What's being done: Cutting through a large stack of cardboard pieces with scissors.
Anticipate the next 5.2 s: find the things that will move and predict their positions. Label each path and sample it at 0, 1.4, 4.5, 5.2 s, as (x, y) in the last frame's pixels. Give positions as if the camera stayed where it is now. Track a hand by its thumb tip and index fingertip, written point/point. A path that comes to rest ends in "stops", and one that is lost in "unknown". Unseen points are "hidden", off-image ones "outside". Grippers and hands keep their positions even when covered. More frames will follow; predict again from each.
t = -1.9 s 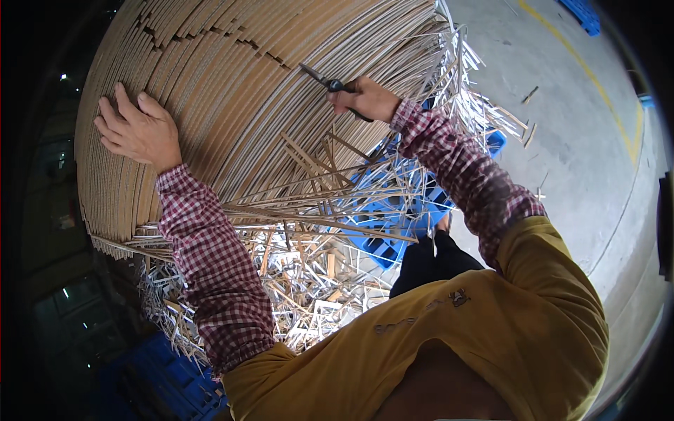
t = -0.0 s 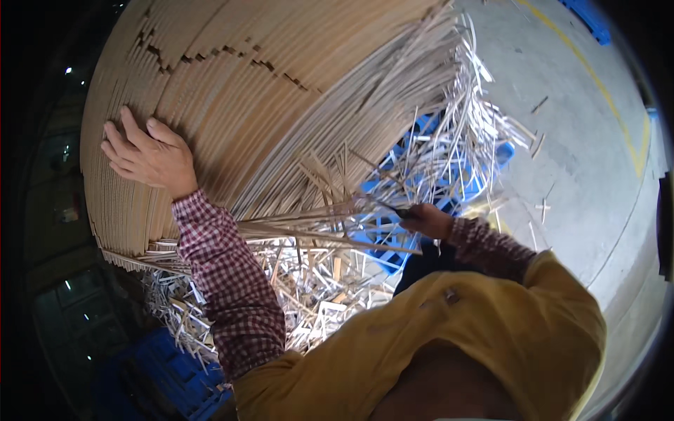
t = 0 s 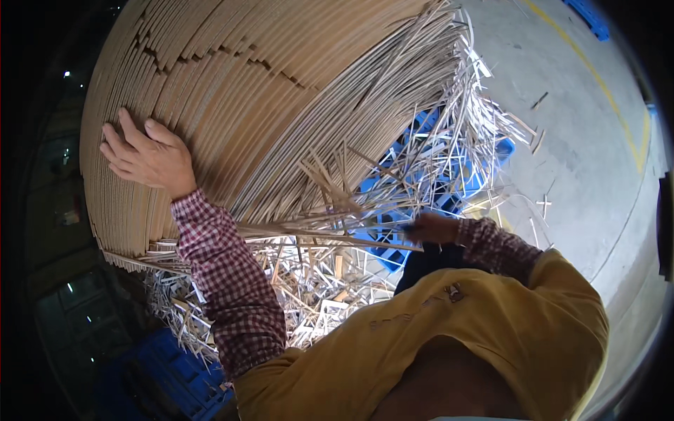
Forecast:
black-handled scissors: (400, 226) (347, 117) (340, 122) (383, 135)
right hand: (403, 230)/(410, 237) (348, 133)/(360, 142) (332, 131)/(341, 145) (383, 148)/(386, 158)

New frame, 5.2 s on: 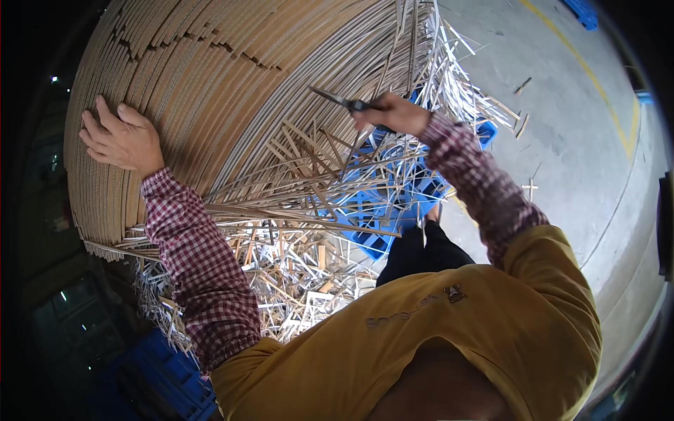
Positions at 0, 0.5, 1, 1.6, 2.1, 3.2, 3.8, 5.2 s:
black-handled scissors: (355, 105) (379, 188) (330, 92) (358, 113) (363, 152) (329, 104) (346, 130) (402, 158)
right hand: (354, 117)/(359, 129) (380, 195)/(381, 200) (325, 102)/(335, 115) (361, 126)/(368, 136) (362, 162)/(371, 168) (324, 114)/(331, 121) (345, 144)/(355, 152) (410, 168)/(422, 171)

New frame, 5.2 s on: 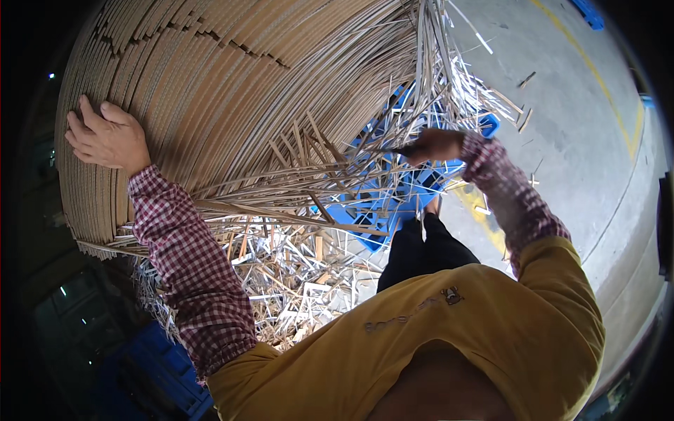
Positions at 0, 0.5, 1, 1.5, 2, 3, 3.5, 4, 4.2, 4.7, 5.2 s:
black-handled scissors: (400, 151) (335, 87) (332, 106) (344, 91) (335, 113) (453, 183) (345, 94) (386, 204) (380, 132) (333, 87) (370, 116)
left hand: (106, 99)/(88, 92) (108, 96)/(89, 90) (106, 98)/(88, 92) (105, 99)/(86, 93) (108, 96)/(89, 91) (107, 103)/(88, 99) (334, 156)/(328, 142) (330, 166)/(329, 154) (326, 156)/(320, 142) (339, 99)/(329, 81) (332, 158)/(333, 150)
right hand: (408, 161)/(421, 165) (331, 97)/(340, 109) (327, 118)/(341, 130) (342, 105)/(353, 114) (334, 119)/(337, 126) (452, 197)/(453, 197) (340, 105)/(347, 115) (391, 203)/(391, 198) (379, 146)/(381, 148) (332, 103)/(343, 117) (366, 134)/(377, 138)

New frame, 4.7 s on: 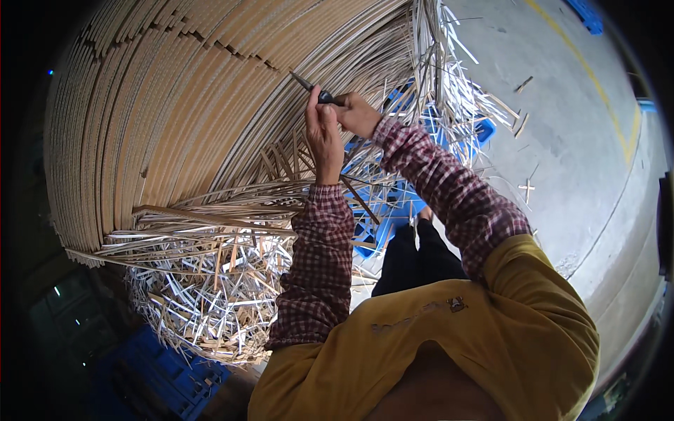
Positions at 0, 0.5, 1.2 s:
black-handled scissors: (321, 96) (359, 125) (343, 113)
left hand: (326, 109)/(316, 90) (321, 168)/(323, 160) (318, 174)/(318, 165)
right hand: (320, 112)/(331, 126) (355, 144)/(366, 148) (342, 130)/(354, 138)

